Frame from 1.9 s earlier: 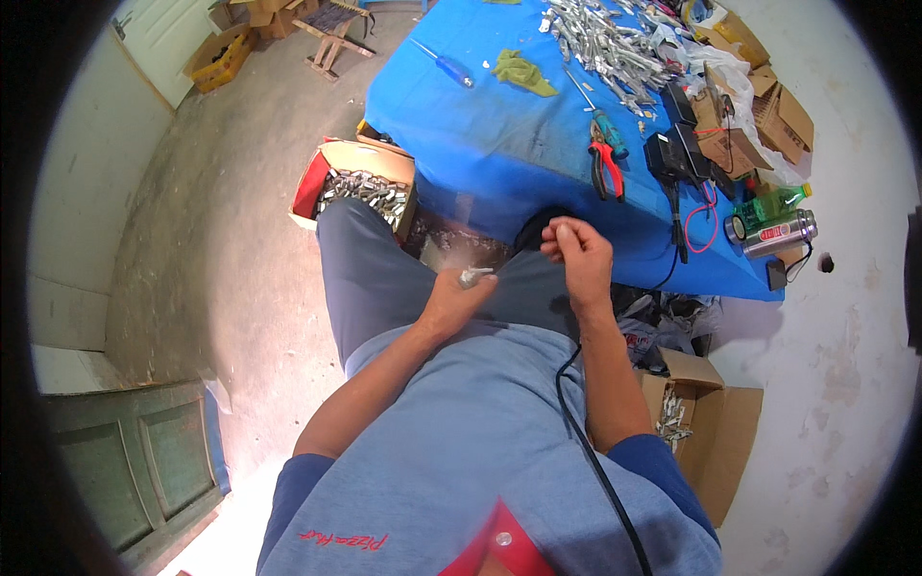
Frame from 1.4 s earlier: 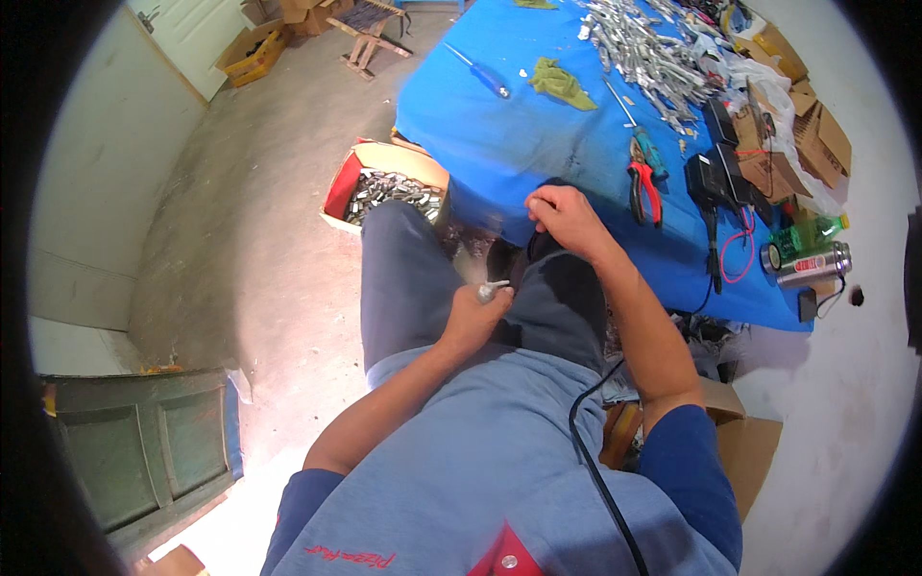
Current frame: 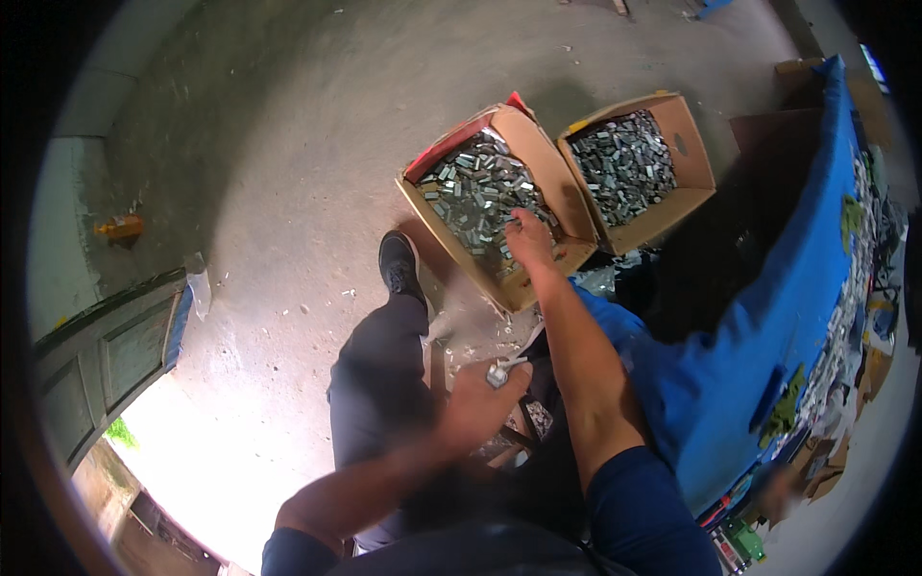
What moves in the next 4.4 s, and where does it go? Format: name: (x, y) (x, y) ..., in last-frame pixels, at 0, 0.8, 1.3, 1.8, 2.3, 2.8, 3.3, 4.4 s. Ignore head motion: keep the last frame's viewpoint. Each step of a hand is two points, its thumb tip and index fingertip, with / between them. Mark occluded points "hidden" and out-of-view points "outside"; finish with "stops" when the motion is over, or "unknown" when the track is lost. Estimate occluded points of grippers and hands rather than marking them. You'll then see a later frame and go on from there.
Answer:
teal-handled screwdriver: (753, 480) (753, 480) (753, 480) (753, 480) (753, 480) (753, 480) (753, 480) (747, 462)
silver metal piece with protruding tab: (498, 374) (496, 437) (518, 455) (525, 431) (530, 388) (537, 476) (511, 490) (551, 543)
small whitish metal tube: hidden hidden (508, 184) (517, 313) hidden hidden hidden hidden
left hand: (525, 368)/(520, 379) (524, 418)/(525, 419) (546, 438)/(542, 443) (549, 433)/(541, 439) (540, 397)/(531, 399) (550, 476)/(531, 485) (528, 490)/(511, 496) (571, 547)/(552, 545)
right hand: (508, 223)/(513, 212) (491, 156)/(489, 139) (499, 179)/(509, 172) (509, 309)/(519, 306) (532, 423)/(526, 406) outside (657, 565)/(666, 561) (736, 473)/(728, 463)

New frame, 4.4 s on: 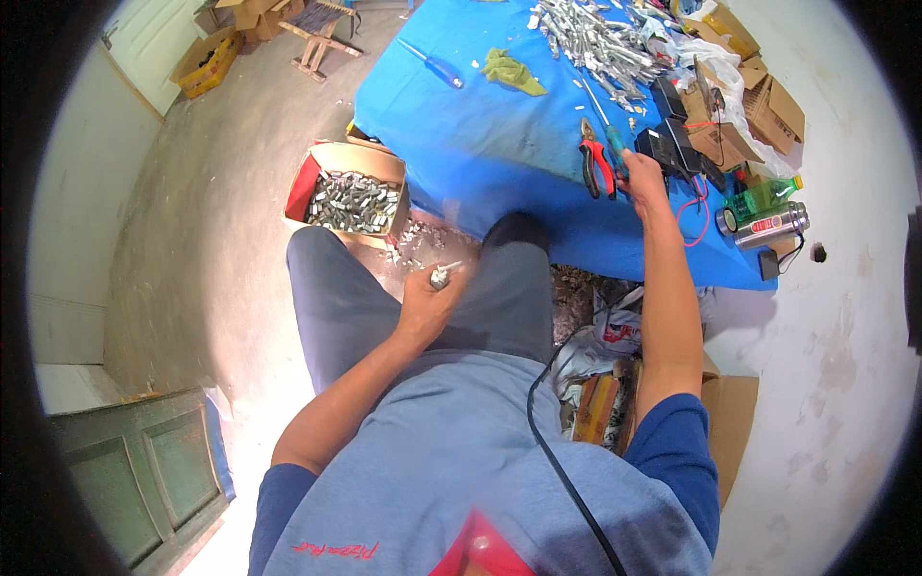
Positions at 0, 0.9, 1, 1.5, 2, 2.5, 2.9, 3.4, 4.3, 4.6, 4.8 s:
red and black pliers: (594, 154) (612, 166) (616, 195) (520, 321) (504, 322) (504, 325) (504, 324) (505, 331) (506, 336) stops
teal-handled screwdriver: (611, 132) (625, 150) stops
silver metal piece with protruding tab: (439, 276) (435, 282) (436, 283) (443, 290) (448, 302) (449, 306) (453, 311) (454, 313) (457, 305) stops
left hand: (464, 270)/(457, 288) (455, 273)/(448, 291) (454, 274)/(447, 292) (463, 282)/(452, 304) (475, 300)/(472, 315) (477, 310)/(470, 323) (476, 320)/(465, 331) (476, 325)/(473, 327) (468, 313)/(452, 328) stops
right hand: (623, 151)/(618, 160) (625, 165)/(602, 168) (645, 204)/(606, 191) (526, 370)/(505, 329) (524, 359)/(507, 307) (525, 362)/(504, 312) (533, 358)/(507, 312) (523, 361)/(508, 341) (524, 378)/(504, 365) (521, 379)/(503, 357) (521, 378)/(503, 347)

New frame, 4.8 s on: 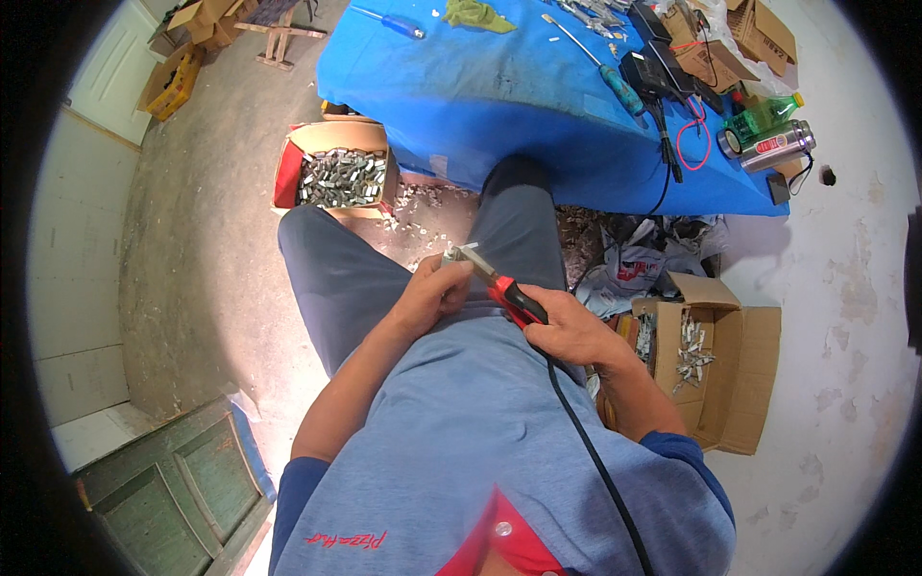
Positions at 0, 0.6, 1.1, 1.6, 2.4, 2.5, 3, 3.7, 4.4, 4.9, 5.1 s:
red and black pliers: (504, 289) (520, 280) (527, 286) (528, 282) (525, 283) (525, 283) (529, 285) (528, 283) (522, 283) (514, 280) (513, 280)
silver metal piece with protruding tab: (452, 256) (463, 265) (469, 270) (467, 268) (474, 269) (476, 268) (475, 267) (474, 266) (465, 264) stops
left hand: (466, 264)/(454, 284) (485, 272)/(479, 282) (492, 278)/(485, 283) (483, 275)/(473, 279) (484, 275)/(473, 269) (484, 275)/(473, 269) (485, 274)/(469, 276) (486, 273)/(474, 271) stops
right hand: (532, 329)/(509, 298) (542, 322)/(518, 294) (551, 324)/(523, 301) (557, 319)/(532, 275) (555, 317)/(536, 274) (555, 318)/(535, 276) (557, 320)/(530, 280) (552, 317)/(526, 292) (549, 321)/(525, 278) (542, 318)/(524, 274) (542, 315)/(529, 270)

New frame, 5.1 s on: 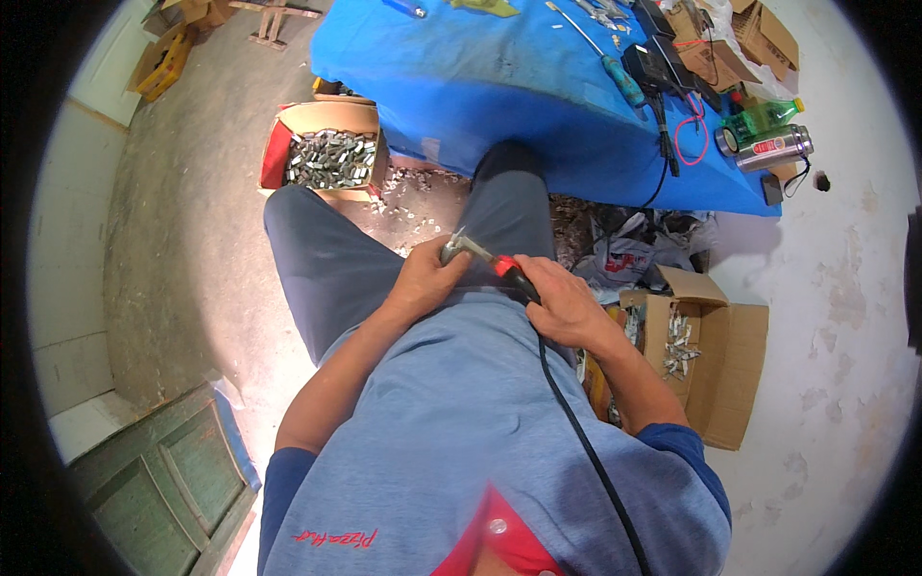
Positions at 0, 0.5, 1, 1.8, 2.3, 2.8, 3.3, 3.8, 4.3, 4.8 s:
red and black pliers: (506, 266) (509, 272) (507, 269) (505, 267) (505, 272) (507, 275) (501, 274) (502, 272) (522, 250) (461, 222)
left hand: (472, 254)/(466, 256) (466, 252)/(454, 249) (466, 248)/(451, 246) (466, 250)/(453, 246) (466, 252)/(456, 249) (465, 250)/(455, 246) (462, 251)/(451, 247) (469, 245)/(458, 252) (472, 251)/(460, 263) (466, 259)/(458, 273)
right hand: (534, 303)/(522, 257) (533, 311)/(513, 267) (531, 311)/(526, 260) (534, 305)/(528, 258) (526, 308)/(517, 291) (528, 315)/(515, 304) (531, 313)/(516, 273) (524, 310)/(503, 277) (539, 290)/(517, 260) (470, 250)/(469, 225)

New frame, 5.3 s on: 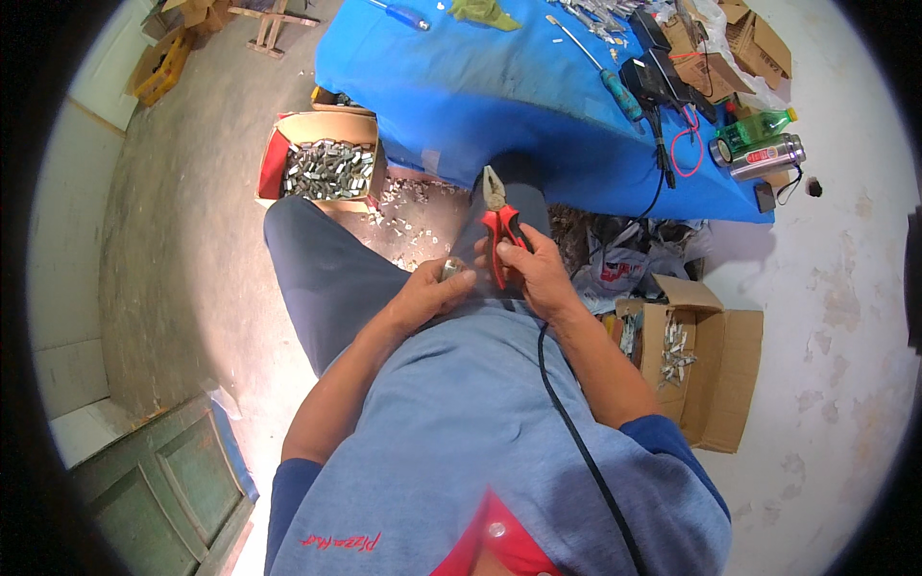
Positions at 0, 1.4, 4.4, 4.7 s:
red and black pliers: (501, 223) (560, 73) stops
left hand: (474, 273)/(466, 286) (442, 250)/(455, 280) (399, 246)/(399, 263) (395, 241)/(397, 257)
right hand: (501, 248)/(490, 225) (460, 234)/(455, 240) unknown

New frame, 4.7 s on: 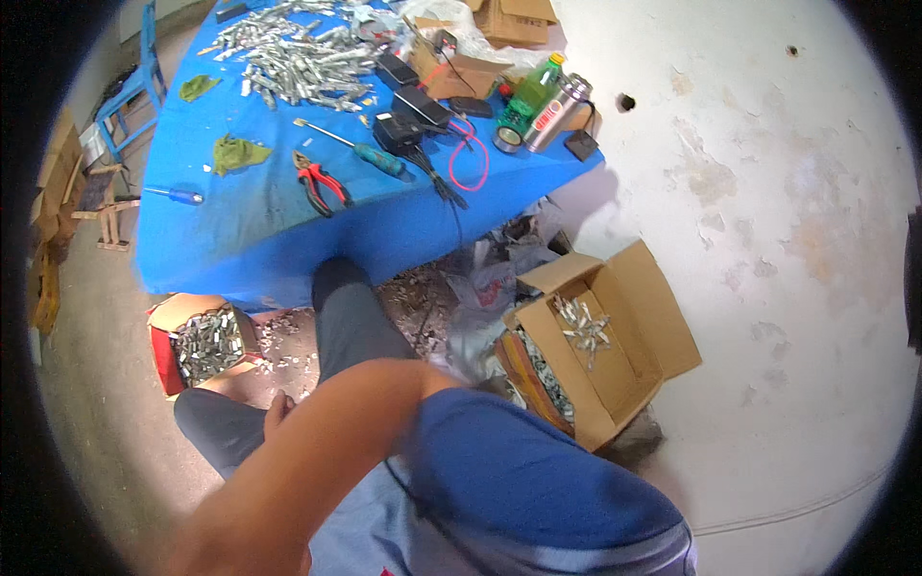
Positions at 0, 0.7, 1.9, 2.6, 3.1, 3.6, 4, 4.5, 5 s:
stainless steel thermos: (558, 112) (558, 112) (605, 141) (524, 277) (579, 417) (731, 510) (801, 531) (830, 476) (690, 377)
left hand: (280, 387)/(288, 400) (291, 392)/(298, 406) (320, 363)/(325, 371) (304, 354)/(309, 367) (306, 352)/(308, 364) (303, 352)/(304, 362) (297, 351)/(301, 359) (297, 350)/(297, 359) (292, 357)/(293, 368)

